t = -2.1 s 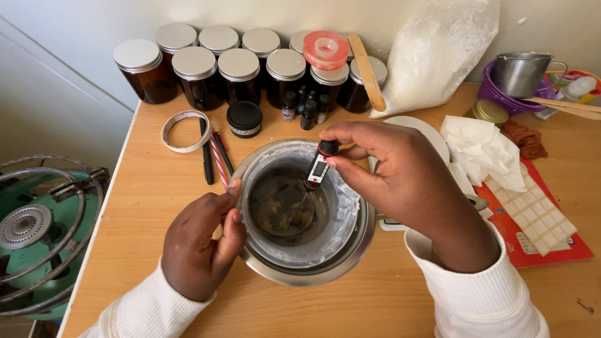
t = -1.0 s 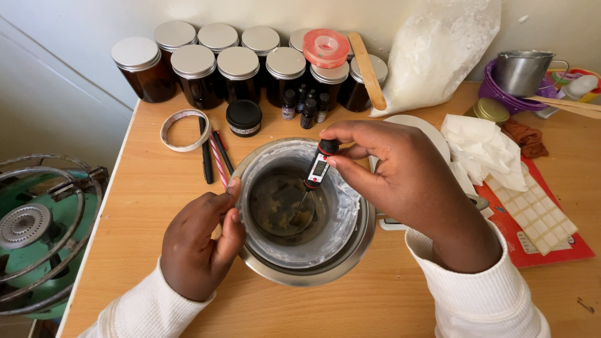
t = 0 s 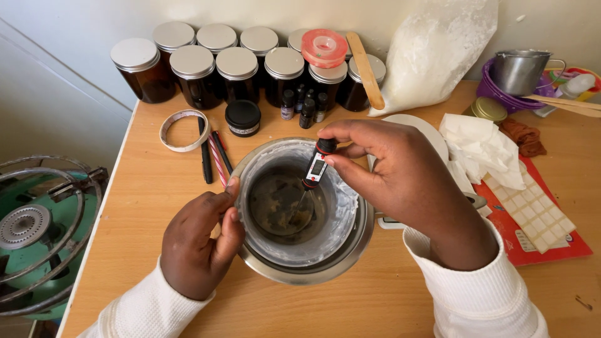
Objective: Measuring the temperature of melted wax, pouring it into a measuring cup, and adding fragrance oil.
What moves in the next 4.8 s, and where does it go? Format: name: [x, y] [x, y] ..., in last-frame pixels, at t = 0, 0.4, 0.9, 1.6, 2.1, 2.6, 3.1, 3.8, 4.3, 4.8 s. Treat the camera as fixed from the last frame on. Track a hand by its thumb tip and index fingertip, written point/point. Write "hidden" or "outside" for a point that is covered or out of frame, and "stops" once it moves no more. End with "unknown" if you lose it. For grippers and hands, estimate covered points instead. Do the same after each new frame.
left hand: [233, 213]/[236, 187] [233, 212]/[238, 187] [233, 212]/[237, 185] [233, 213]/[236, 186] [234, 213]/[237, 185] [230, 206]/[237, 186] [219, 203]/[236, 180] [212, 203]/[214, 189] [202, 218]/[226, 191] [232, 222]/[229, 194]

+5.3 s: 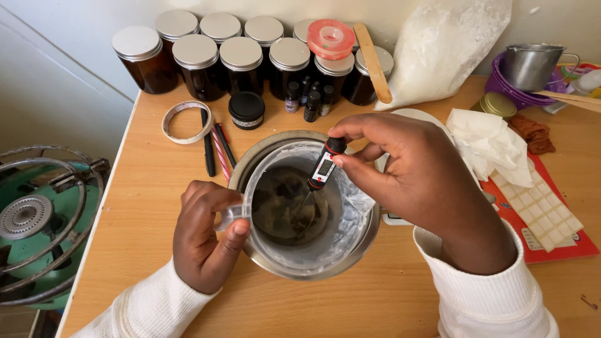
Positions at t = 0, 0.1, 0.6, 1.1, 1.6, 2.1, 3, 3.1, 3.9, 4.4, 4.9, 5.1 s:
left hand: [242, 224]/[241, 204] [239, 221]/[241, 199] [247, 217]/[251, 182] [239, 225]/[250, 179] [247, 222]/[250, 177] [258, 231]/[256, 203] [255, 228]/[257, 197] [253, 228]/[257, 195] [254, 225]/[254, 190] stops

